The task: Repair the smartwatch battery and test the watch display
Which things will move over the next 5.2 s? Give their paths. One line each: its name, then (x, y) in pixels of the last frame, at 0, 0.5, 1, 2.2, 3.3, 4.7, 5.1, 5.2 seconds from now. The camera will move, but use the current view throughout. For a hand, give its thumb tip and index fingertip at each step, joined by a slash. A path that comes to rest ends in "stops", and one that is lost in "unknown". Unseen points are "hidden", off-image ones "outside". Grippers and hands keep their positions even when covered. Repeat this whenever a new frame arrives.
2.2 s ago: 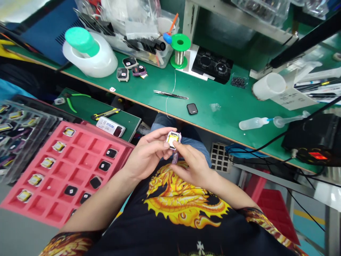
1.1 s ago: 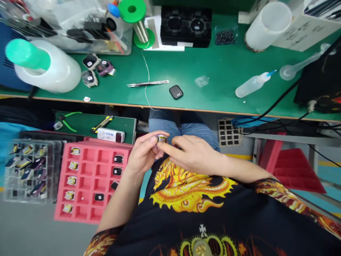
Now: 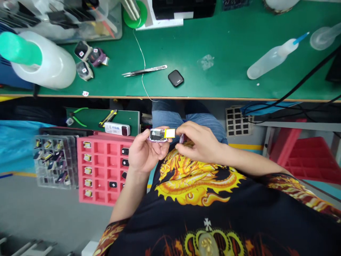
open smartwatch body with yellow battery: (158, 134) (162, 136) (164, 137) (162, 131) outside hidden hidden hidden
small purple and white watch part: (182, 139) (181, 140) (188, 136) (187, 136) (179, 123) (189, 112) stops
left hand: (150, 128)/(167, 129) (153, 129)/(170, 136) (169, 140)/(169, 127) (165, 132)/(166, 122) outside unknown
right hand: (179, 144)/(176, 136) (178, 143)/(170, 133) (184, 137)/(182, 139) (177, 139)/(169, 132) (170, 120)/(170, 118) (185, 110)/(184, 111) stops

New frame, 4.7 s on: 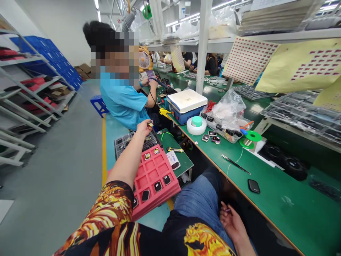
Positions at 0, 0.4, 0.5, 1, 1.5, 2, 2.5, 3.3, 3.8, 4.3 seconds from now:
open smartwatch body with yellow battery: hidden hidden hidden (163, 135) (214, 185) (257, 231) (289, 221) stops
small purple and white watch part: (228, 210) (227, 211) (228, 211) (227, 211) (227, 209) (229, 212) (231, 217) (223, 207) (220, 204) (220, 206)

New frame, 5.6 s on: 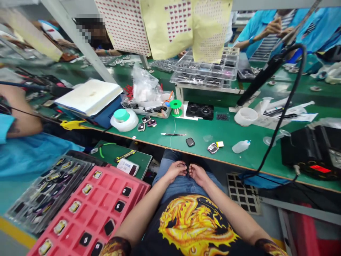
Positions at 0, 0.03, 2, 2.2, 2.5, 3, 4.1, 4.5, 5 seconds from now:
left hand: (188, 168)/(186, 165) (188, 168)/(186, 165) (189, 171)/(189, 167) (185, 169)/(187, 166) (181, 169)/(183, 165) (181, 167)/(183, 164) (181, 170)/(184, 168) (184, 173)/(186, 169) (185, 173)/(187, 170)
right hand: (189, 163)/(189, 166) (189, 163)/(188, 166) (194, 156)/(193, 158) (193, 156)/(190, 158) (198, 159)/(196, 161) (202, 158)/(205, 163) (186, 172)/(184, 168) (186, 171)/(185, 171) (187, 171)/(187, 174)

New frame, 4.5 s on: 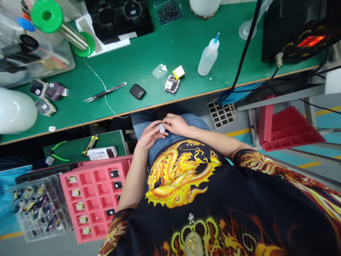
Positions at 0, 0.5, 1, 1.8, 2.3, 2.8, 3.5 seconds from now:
small purple and white watch part: (162, 128) (163, 128) (159, 125) (156, 123) (157, 128) (158, 124) (165, 126)
left hand: (160, 128)/(162, 123) (162, 127)/(163, 123) (157, 125)/(159, 120) (154, 121)/(156, 118) (157, 123)/(157, 119) (157, 123)/(158, 119) (166, 126)/(164, 122)
right hand: (163, 124)/(163, 125) (165, 124)/(166, 126) (168, 124)/(168, 125) (175, 130)/(175, 127) (163, 122)/(172, 128) (165, 130)/(170, 126) (165, 125)/(167, 125)

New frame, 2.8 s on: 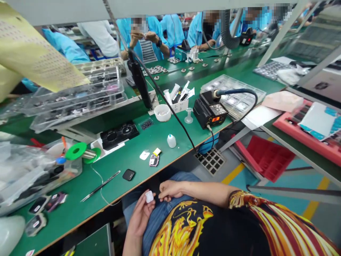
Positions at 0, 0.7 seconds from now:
small purple and white watch part: (149, 196) (157, 196)
left hand: (148, 196)/(149, 190) (157, 195)/(156, 191)

